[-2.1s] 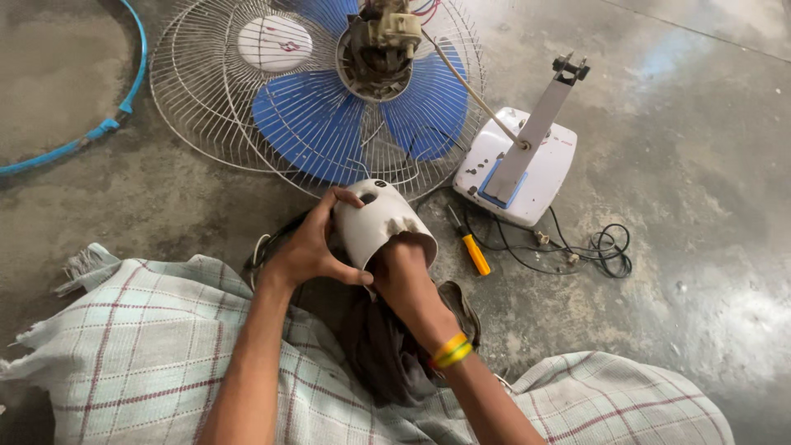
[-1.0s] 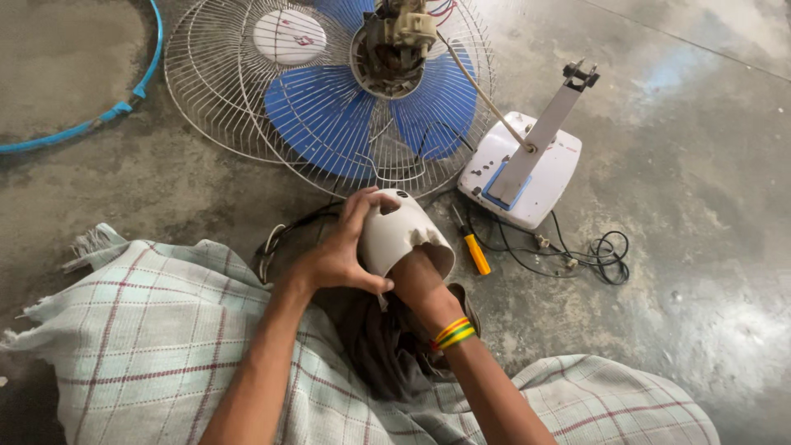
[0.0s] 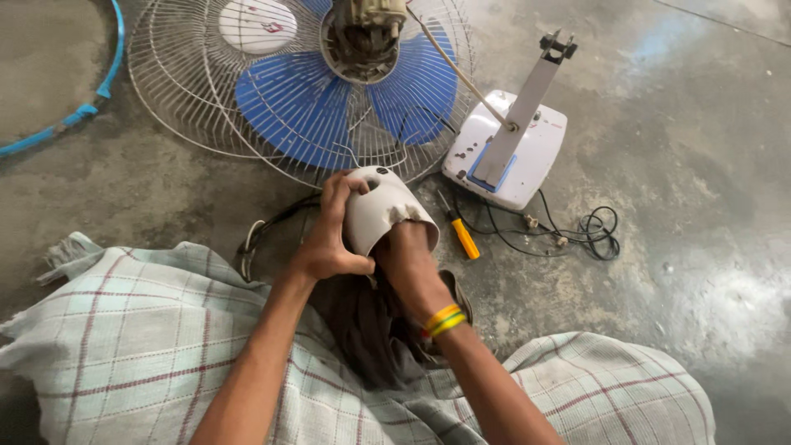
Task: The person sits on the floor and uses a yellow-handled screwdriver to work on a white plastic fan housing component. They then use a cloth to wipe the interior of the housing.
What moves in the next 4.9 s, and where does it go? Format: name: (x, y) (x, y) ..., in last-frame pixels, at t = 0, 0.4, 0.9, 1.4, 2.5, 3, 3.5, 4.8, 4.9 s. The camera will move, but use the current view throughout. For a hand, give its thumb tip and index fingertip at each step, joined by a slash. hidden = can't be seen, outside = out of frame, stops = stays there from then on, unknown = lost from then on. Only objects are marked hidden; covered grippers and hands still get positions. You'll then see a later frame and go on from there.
white plastic fan motor housing: (387, 213) (393, 219) (380, 213) (298, 167) (315, 189) (320, 194) (317, 190) (312, 196) (304, 193)
dark brown cloth with maroon patch: (381, 331) (384, 333) (389, 335) (380, 319) (384, 292) (387, 297) (385, 289) stops
left hand: (374, 265)/(366, 190) (371, 263)/(373, 193) (355, 259)/(354, 182) (280, 204)/(240, 135) (279, 233)/(282, 154) (278, 233)/(298, 161) (277, 217)/(295, 156) (276, 234)/(286, 163) (257, 230)/(273, 158)
right hand: (381, 243)/(387, 209) (377, 256)/(375, 216) (382, 282)/(368, 267) (397, 270)/(429, 245) (304, 222)/(308, 201) (305, 231)/(307, 215) (295, 208)/(306, 192) (293, 212)/(293, 200) (290, 218)/(290, 198)

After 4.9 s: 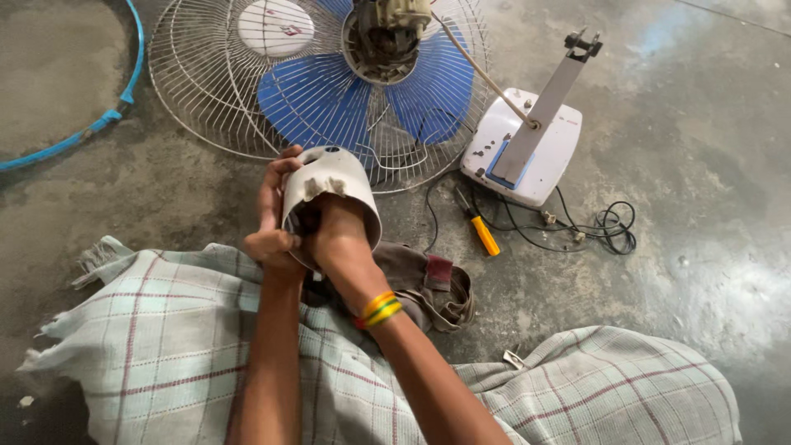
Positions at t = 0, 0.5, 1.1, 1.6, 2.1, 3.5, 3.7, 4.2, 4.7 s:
white plastic fan motor housing: (330, 198) (310, 190) (338, 197) (330, 195) (334, 199) (331, 204) (319, 200) (327, 209) (338, 218)
dark brown cloth with maroon patch: (408, 284) (408, 290) (381, 300) (397, 303) (399, 303) (437, 218) (367, 236) (376, 235) (388, 235)
left hand: (289, 235)/(298, 165) (276, 225)/(273, 153) (299, 201)/(302, 152) (278, 172)/(304, 158) (283, 171)/(308, 164) (303, 175)/(312, 169) (304, 175)/(313, 165) (331, 195)/(310, 168) (350, 211)/(322, 176)
right hand: (310, 223)/(309, 204) (337, 249)/(332, 228) (335, 242)/(328, 228) (449, 258)/(457, 237) (457, 237)/(463, 229) (559, 213)/(533, 187) (392, 221)/(383, 203) (349, 238)/(341, 232) (366, 246)/(342, 221)

